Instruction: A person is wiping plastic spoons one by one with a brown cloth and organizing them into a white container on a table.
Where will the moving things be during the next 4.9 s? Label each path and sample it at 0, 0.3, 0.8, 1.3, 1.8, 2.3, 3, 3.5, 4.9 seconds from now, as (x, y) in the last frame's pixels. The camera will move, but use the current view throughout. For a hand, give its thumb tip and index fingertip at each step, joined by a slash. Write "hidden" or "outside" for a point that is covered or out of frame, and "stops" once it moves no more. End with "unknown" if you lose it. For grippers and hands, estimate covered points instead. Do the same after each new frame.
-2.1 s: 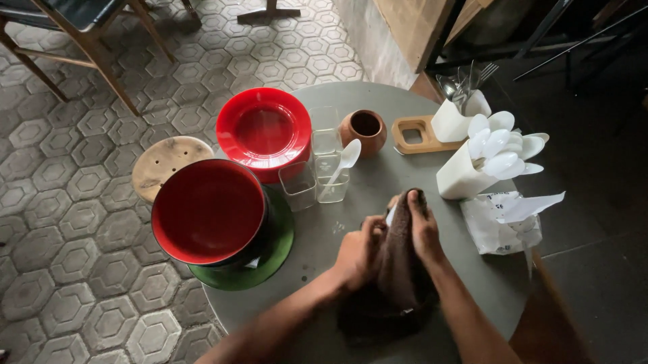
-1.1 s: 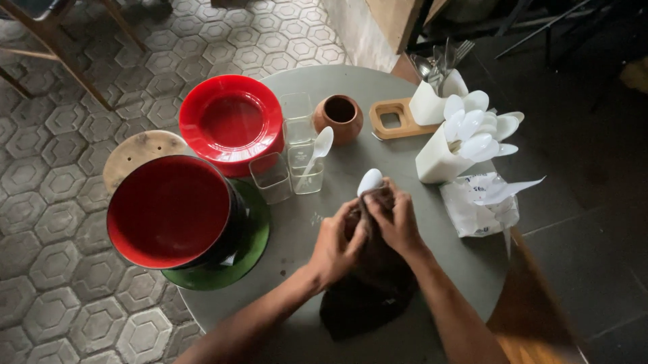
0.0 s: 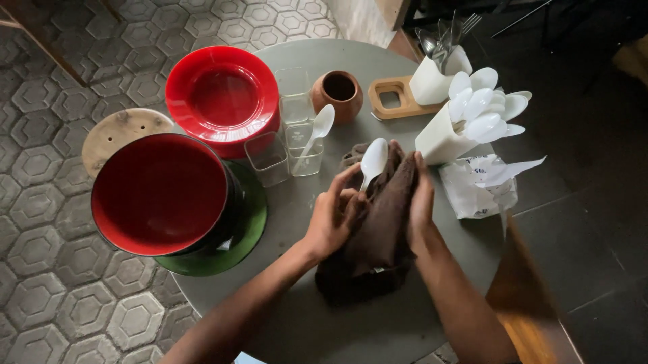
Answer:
brown cloth: (377, 233) (372, 241) (368, 236) (366, 243) (365, 228) (364, 236) (352, 250) (346, 247) (351, 238)
white plastic spoon: (368, 174) (382, 173) (374, 178) (368, 172) (365, 169) (364, 168) (356, 193) (343, 186) (319, 132)
left hand: (359, 195)/(358, 162) (363, 205)/(375, 179) (358, 195)/(367, 182) (354, 200)/(361, 172) (355, 194)/(360, 180) (357, 196)/(364, 187) (354, 190)/(356, 181) (332, 168)/(339, 168) (311, 129)/(312, 103)
right hand: (410, 140)/(387, 138) (395, 161)/(394, 161) (391, 147)/(375, 141) (372, 181)/(375, 144) (375, 170)/(386, 138) (372, 178)/(364, 176) (354, 193)/(358, 210) (357, 205)/(353, 175) (365, 188)/(358, 163)

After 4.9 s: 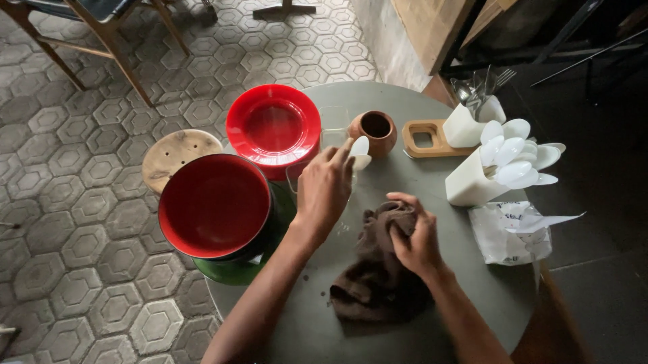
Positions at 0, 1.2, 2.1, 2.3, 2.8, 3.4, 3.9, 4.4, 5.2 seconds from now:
brown cloth: (378, 269) (412, 280) (385, 269) (392, 266) (390, 269) (387, 265) (386, 272) (381, 269) (382, 267)
left hand: (349, 162)/(352, 139) (517, 167)/(538, 150) (383, 213)/(387, 206) (394, 231)/(401, 206) (388, 223)/(393, 200) (386, 229)/(396, 206) (385, 222)/(391, 198) (385, 214)/(375, 222) (379, 219)/(387, 211)
right hand: (395, 222)/(390, 196) (446, 206)/(448, 203) (387, 222)/(377, 209) (402, 204)/(394, 207) (402, 212)/(399, 208) (400, 212)/(396, 204) (394, 205)/(395, 205) (398, 215)/(396, 202) (392, 215)/(396, 205)

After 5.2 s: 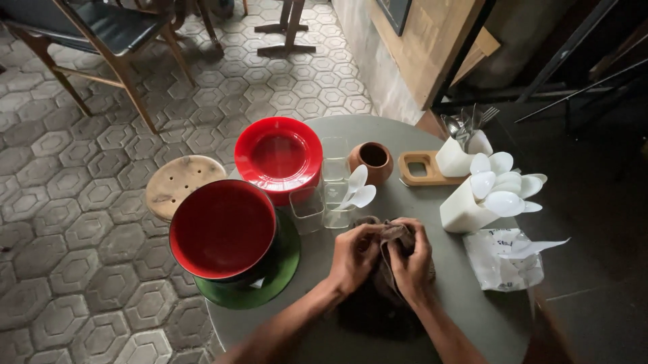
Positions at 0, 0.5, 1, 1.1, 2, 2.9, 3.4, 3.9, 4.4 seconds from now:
brown cloth: (382, 286) (385, 285) (384, 287) (383, 290) (394, 299) (394, 292) (393, 278) (397, 297) (389, 291)
white plastic spoon: hidden hidden (386, 236) (383, 235) (404, 246) (401, 236) (389, 228) (401, 250) (387, 228)
left hand: (379, 238)/(386, 231) (384, 238)/(387, 231) (382, 242)/(377, 248) (383, 241)/(381, 253) (402, 264)/(399, 236) (399, 252)/(397, 241) (389, 239)/(394, 230) (395, 258)/(403, 253) (377, 244)/(384, 237)
right hand: (391, 235)/(395, 225) (395, 237)/(400, 225) (394, 238)/(389, 232) (395, 238)/(388, 233) (410, 231)/(405, 249) (426, 237)/(417, 228) (430, 220)/(419, 202) (425, 229)/(401, 238) (384, 234)/(387, 211)

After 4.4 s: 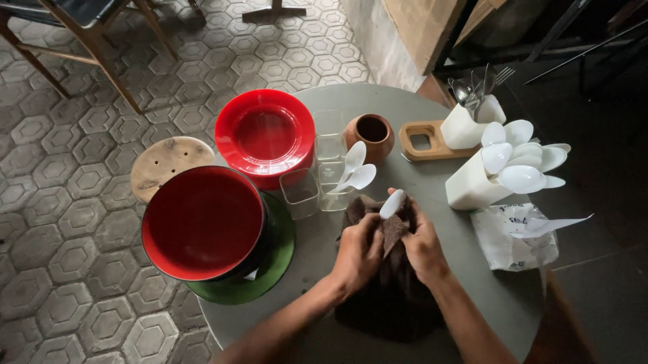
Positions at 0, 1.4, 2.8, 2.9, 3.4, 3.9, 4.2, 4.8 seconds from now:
brown cloth: (392, 278) (387, 283) (386, 283) (386, 283) (395, 280) (399, 290) (390, 284) (396, 290)
white plastic spoon: (388, 211) (380, 215) (381, 213) (381, 212) (393, 222) (406, 237) (397, 213) (404, 216)
left hand: (377, 229)/(385, 221) (384, 224)/(374, 228) (375, 228)/(379, 210) (372, 228)/(378, 211) (397, 240)/(385, 202) (403, 258)/(406, 217) (387, 252)/(390, 199) (389, 253)/(395, 205)
right hand: (385, 218)/(388, 193) (410, 217)/(423, 203) (392, 226)/(404, 211) (393, 222)/(397, 216) (405, 220)/(413, 203) (431, 214)/(412, 219) (405, 220)/(408, 204) (402, 233)/(410, 196)

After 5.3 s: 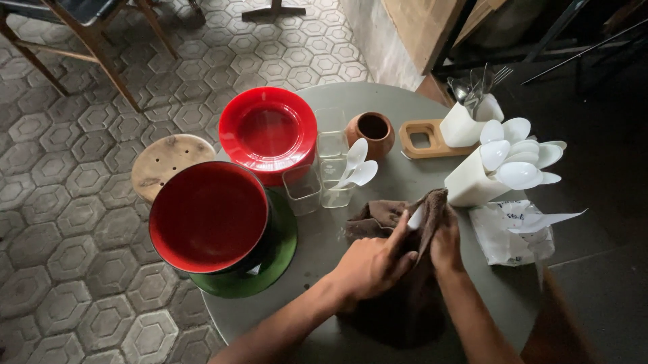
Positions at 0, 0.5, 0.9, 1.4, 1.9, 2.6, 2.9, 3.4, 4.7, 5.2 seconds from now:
brown cloth: (407, 286) (394, 285) (400, 283) (398, 281) (400, 273) (402, 279) (412, 270) (394, 268) (399, 276) (400, 273)
white plastic spoon: (413, 223) (404, 204) (411, 219) (408, 222) (393, 224) (403, 221) (428, 263) (399, 203) (397, 220) (396, 215)
left hand: (408, 254)/(407, 210) (395, 253)/(399, 198) (398, 250)/(408, 208) (393, 248)/(413, 211) (382, 241)/(395, 222) (398, 254)/(394, 242) (405, 273)/(419, 257) (392, 243)/(393, 223) (390, 242)/(394, 225) (387, 244)/(388, 229)
right hand: (432, 206)/(420, 200) (403, 215)/(402, 208) (430, 205)/(409, 216) (424, 203)/(414, 223) (422, 205)/(409, 194) (415, 204)/(409, 188) (442, 198)/(430, 187) (394, 228)/(403, 184) (405, 208)/(397, 183) (398, 214)/(401, 198)

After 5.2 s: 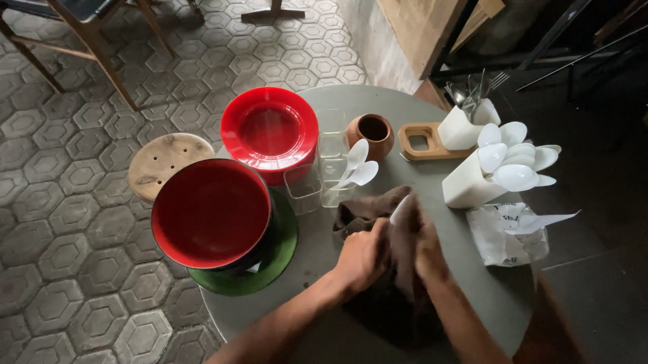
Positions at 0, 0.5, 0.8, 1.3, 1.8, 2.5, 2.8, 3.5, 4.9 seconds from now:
brown cloth: (398, 273) (404, 274) (391, 276) (395, 281) (393, 279) (395, 276) (394, 283) (384, 277) (391, 271)
white plastic spoon: (396, 215) (389, 212) (385, 209) (388, 218) (392, 211) (405, 217) (393, 236) (369, 214) (399, 211)
left hand: (387, 244)/(387, 229) (393, 257)/(391, 243) (382, 244)/(378, 221) (381, 250)/(391, 214) (382, 246)/(395, 224) (391, 234)/(383, 240) (388, 228)/(396, 202) (371, 217)/(382, 210) (386, 248)/(380, 194)
right hand: (397, 215)/(400, 199) (423, 216)/(405, 216) (392, 232)/(388, 196) (378, 239)/(393, 192) (395, 226)/(392, 204) (423, 214)/(409, 215) (406, 221)/(395, 211) (385, 236)/(370, 228) (399, 227)/(404, 198)

